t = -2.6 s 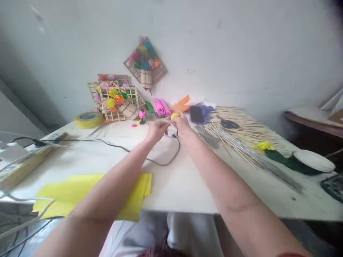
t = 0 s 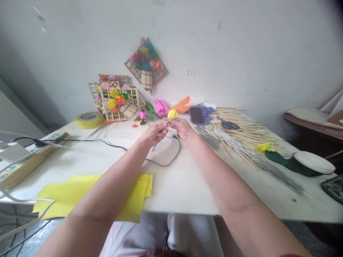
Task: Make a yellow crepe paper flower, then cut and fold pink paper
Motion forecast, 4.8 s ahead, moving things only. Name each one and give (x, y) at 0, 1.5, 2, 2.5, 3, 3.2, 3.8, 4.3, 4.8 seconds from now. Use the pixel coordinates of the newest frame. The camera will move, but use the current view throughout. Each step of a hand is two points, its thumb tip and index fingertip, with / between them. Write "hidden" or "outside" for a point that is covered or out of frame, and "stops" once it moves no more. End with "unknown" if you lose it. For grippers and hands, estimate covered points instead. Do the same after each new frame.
yellow crepe paper flower on wire stem: (173, 114) (170, 114) (165, 113) (159, 109) (158, 112) (160, 114) (163, 116) stops
white corded hot glue gun: (171, 133) (171, 133) (165, 132) (165, 132) (178, 123) (178, 125) stops
left hand: (168, 124)/(169, 125) (167, 123)/(169, 125) (163, 121)/(164, 121) (159, 117)/(159, 120) (158, 119)/(157, 119) (160, 121)/(159, 120) (163, 124)/(162, 126) stops
right hand: (169, 119)/(167, 121) (170, 120)/(167, 121) (168, 135)/(167, 129) (167, 134)/(170, 130) (172, 131)/(174, 131) (172, 133)/(173, 132) (173, 132)/(174, 136) stops

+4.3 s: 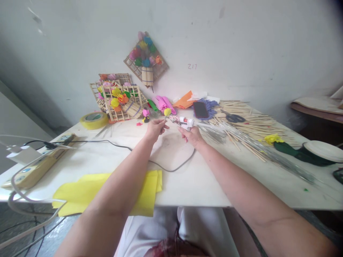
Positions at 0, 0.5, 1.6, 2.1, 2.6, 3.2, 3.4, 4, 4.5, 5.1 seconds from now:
yellow crepe paper flower on wire stem: (167, 112) (168, 112) (168, 112) (167, 112) (166, 110) (161, 101) (163, 103) (170, 108) (179, 116) (184, 119)
white corded hot glue gun: (184, 122) (185, 122) (185, 122) (184, 123) (183, 124) (174, 127) (170, 127) (169, 129) (178, 130) (178, 130)
left hand: (168, 120)/(167, 122) (168, 120)/(167, 122) (168, 120)/(167, 122) (168, 120)/(167, 122) (166, 119)/(165, 121) (159, 112)/(161, 113) (161, 114)/(162, 116) (167, 118)/(167, 121) (174, 125)/(172, 129) (177, 128)/(175, 132)
right hand: (178, 128)/(181, 132) (178, 128)/(181, 133) (178, 127)/(181, 132) (177, 128)/(181, 133) (180, 128)/(181, 129) (177, 133)/(177, 126) (174, 132)/(173, 126) (173, 130)/(172, 127) (181, 118)/(180, 114) (181, 122)/(181, 120)

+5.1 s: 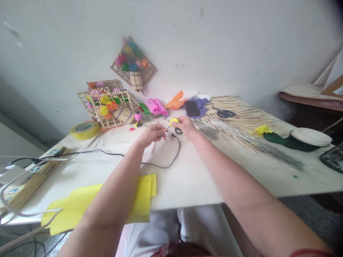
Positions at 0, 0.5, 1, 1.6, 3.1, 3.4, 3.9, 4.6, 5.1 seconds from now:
left hand: (168, 130)/(167, 134) (168, 128)/(167, 130) (166, 125)/(164, 125) (166, 128)/(164, 133) (168, 129)/(166, 133) (167, 128)/(165, 131) (167, 127)/(165, 128) (168, 128)/(166, 131) (169, 129)/(167, 130)

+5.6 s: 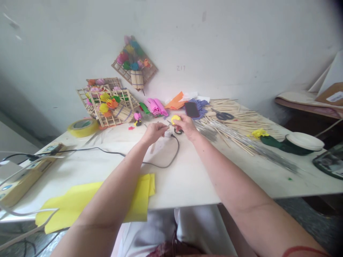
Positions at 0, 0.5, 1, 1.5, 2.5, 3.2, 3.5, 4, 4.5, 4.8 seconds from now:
right hand: (173, 120)/(173, 117) (172, 120)/(175, 123) (173, 120)/(175, 123) (176, 122)/(173, 120) (176, 122)/(173, 117) (175, 122)/(173, 118) (176, 122)/(173, 119) (176, 121)/(175, 117) (176, 120)/(178, 120) (175, 120)/(175, 121)

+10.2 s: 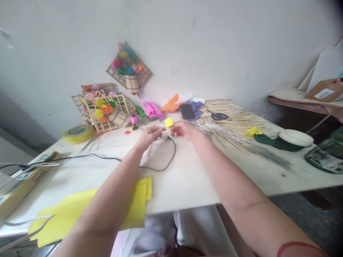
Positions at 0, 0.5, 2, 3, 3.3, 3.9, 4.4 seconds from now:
right hand: (170, 126)/(169, 127) (170, 130)/(170, 129) (169, 126)/(168, 129) (169, 130)/(168, 129) (170, 130)/(169, 130) (172, 118)/(169, 123) (171, 126)/(169, 127)

